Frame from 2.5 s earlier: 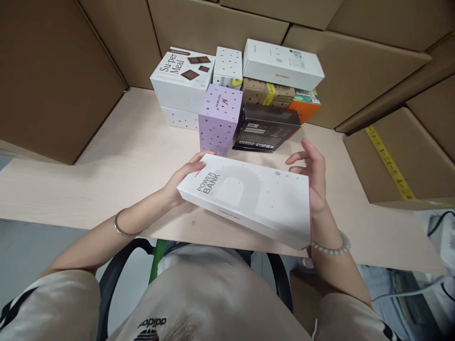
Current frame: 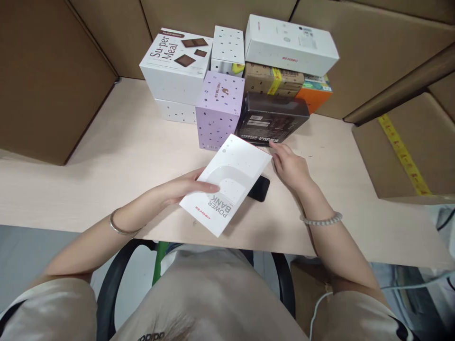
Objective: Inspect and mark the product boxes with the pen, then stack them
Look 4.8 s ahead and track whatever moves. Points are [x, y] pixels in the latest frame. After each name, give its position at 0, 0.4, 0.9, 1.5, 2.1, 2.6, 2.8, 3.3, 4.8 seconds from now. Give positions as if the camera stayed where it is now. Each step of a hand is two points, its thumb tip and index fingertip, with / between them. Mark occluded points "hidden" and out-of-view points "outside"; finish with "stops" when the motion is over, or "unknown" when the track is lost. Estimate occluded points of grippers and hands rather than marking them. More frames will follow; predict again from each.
white power bank box: [226, 184] [231, 185] [225, 185] [222, 201] [222, 203] [221, 205] [220, 209] [212, 197] [207, 187]
black pen: hidden hidden [292, 154] [287, 177] [280, 167] [298, 176] [287, 161] [261, 157] hidden
black smartphone: [257, 188] [257, 188] [257, 188] [257, 188] [257, 188] [257, 188] [257, 188] [257, 188] [268, 151]
left hand: [219, 189]/[230, 177] [223, 193]/[232, 176] [218, 179]/[225, 175] [228, 192]/[231, 162] [225, 192]/[232, 163] [225, 197]/[234, 167] [225, 199]/[237, 169] [217, 187]/[226, 158] [211, 178]/[220, 151]
right hand: [273, 156]/[267, 143] [270, 155]/[266, 150] [283, 153]/[288, 151] [236, 171]/[249, 170] [233, 167]/[243, 170] [262, 155]/[268, 159] [285, 153]/[279, 154] [269, 166]/[269, 163] [266, 176]/[278, 141]

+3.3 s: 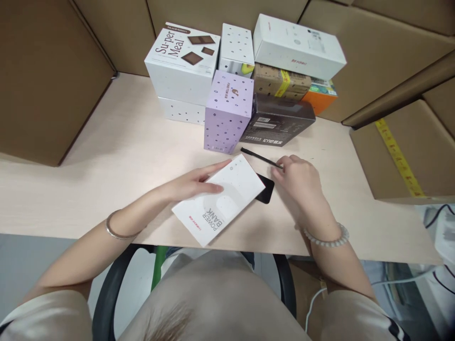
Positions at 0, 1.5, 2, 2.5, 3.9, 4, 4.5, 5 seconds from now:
white power bank box: [219, 200] [214, 189] [217, 192] [215, 193] [202, 204] [198, 200] [165, 181] [179, 150]
black smartphone: [263, 189] [275, 154] [269, 163] [265, 168] [259, 170] [256, 171] [249, 174] [243, 179]
left hand: [225, 190]/[232, 160] [219, 181]/[226, 152] [226, 181]/[229, 156] [225, 181]/[228, 157] [205, 198]/[219, 184] [200, 191]/[212, 176] [165, 170]/[157, 152] [172, 140]/[164, 139]
right hand: [274, 168]/[273, 165] [273, 179]/[285, 144] [259, 195]/[283, 152] [258, 198]/[277, 155] [260, 190]/[263, 162] [260, 190]/[261, 164] [255, 189]/[252, 167] [248, 194]/[244, 171]

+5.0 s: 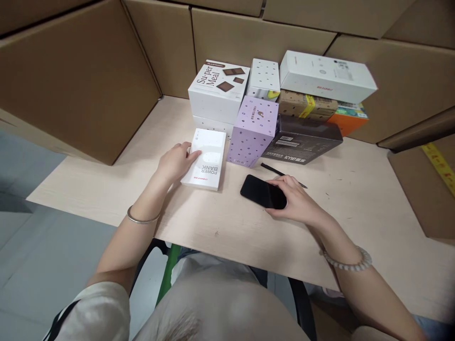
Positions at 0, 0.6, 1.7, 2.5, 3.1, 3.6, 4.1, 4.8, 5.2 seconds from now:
white power bank box: [205, 159] [199, 156] stops
white power bank box: [327, 76] [327, 76] [325, 72] [338, 66] [258, 196] [256, 209] [325, 221] [270, 198] [274, 195]
black smartphone: [263, 192] [263, 193] [290, 209] stops
left hand: [200, 151]/[193, 149] [190, 146]/[183, 144] [230, 166]/[236, 159] [231, 175]/[239, 177] [245, 202]/[255, 188] [249, 209]/[254, 197] [236, 172]/[241, 209] [252, 204]/[257, 195] [249, 209]/[253, 197]
right hand: [267, 208]/[263, 185] [265, 207]/[262, 183] [289, 92]/[294, 66] [310, 85]/[316, 56] [270, 226]/[270, 235] [275, 212]/[262, 203] [310, 220]/[300, 204] [307, 198]/[322, 176] [287, 198]/[275, 191]

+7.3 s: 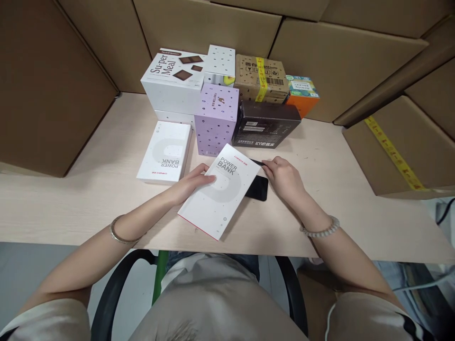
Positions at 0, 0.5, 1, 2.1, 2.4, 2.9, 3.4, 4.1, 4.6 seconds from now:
white power bank box: [220, 190] [223, 195] [222, 196] [224, 194] [222, 197] [219, 192] [219, 185] stops
black pen: [263, 164] [297, 176] [276, 166] [291, 154] [262, 155] [256, 155] stops
black smartphone: [255, 188] [255, 188] [255, 188] [255, 188] [255, 188] [255, 188] [251, 186] [273, 170] [272, 182]
left hand: [220, 176]/[211, 175] [227, 181]/[216, 183] [227, 180]/[219, 182] [225, 181]/[217, 182] [223, 186]/[214, 184] [221, 179]/[210, 177] [216, 177]/[205, 173] [215, 171]/[201, 172] [219, 173]/[205, 172]
right hand: [265, 166]/[260, 165] [259, 171]/[260, 177] [234, 174]/[247, 175] [249, 163]/[259, 162] [282, 161]/[276, 158] [254, 175]/[255, 166] [252, 199]/[244, 173] [263, 194]/[279, 155] [257, 207]/[276, 162]

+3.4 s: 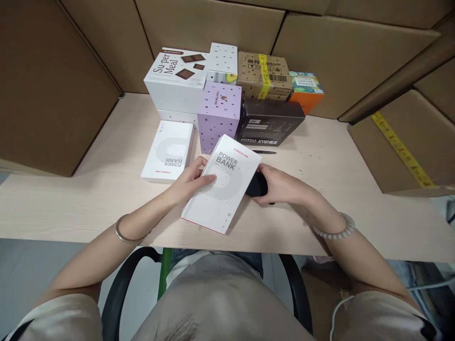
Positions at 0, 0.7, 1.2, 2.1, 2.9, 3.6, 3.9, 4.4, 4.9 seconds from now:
black smartphone: [255, 184] [278, 167] [278, 178] [276, 180] [268, 182] [266, 180] [266, 177] [264, 177] [260, 181]
right hand: [255, 197]/[247, 171] [266, 192]/[283, 152] [261, 205]/[280, 159] [258, 209]/[281, 164] [255, 211]/[282, 164] [260, 211]/[286, 170] [255, 210]/[287, 166] [256, 207]/[286, 163] [260, 208]/[280, 166]

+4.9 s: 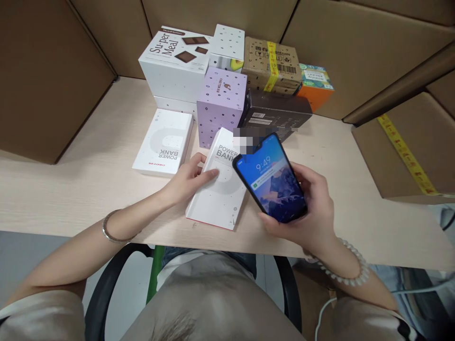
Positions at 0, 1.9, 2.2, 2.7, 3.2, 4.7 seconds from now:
white power bank box: [217, 179] hidden [197, 190] [136, 161] [158, 140] [156, 132]
black smartphone: [270, 179] [263, 169] [278, 161] [254, 179] [249, 184] [252, 183]
right hand: [259, 208]/[285, 164] [257, 203]/[275, 152] [269, 192]/[277, 150] [260, 194]/[257, 168] [256, 198]/[251, 174] [277, 134]/[300, 106]

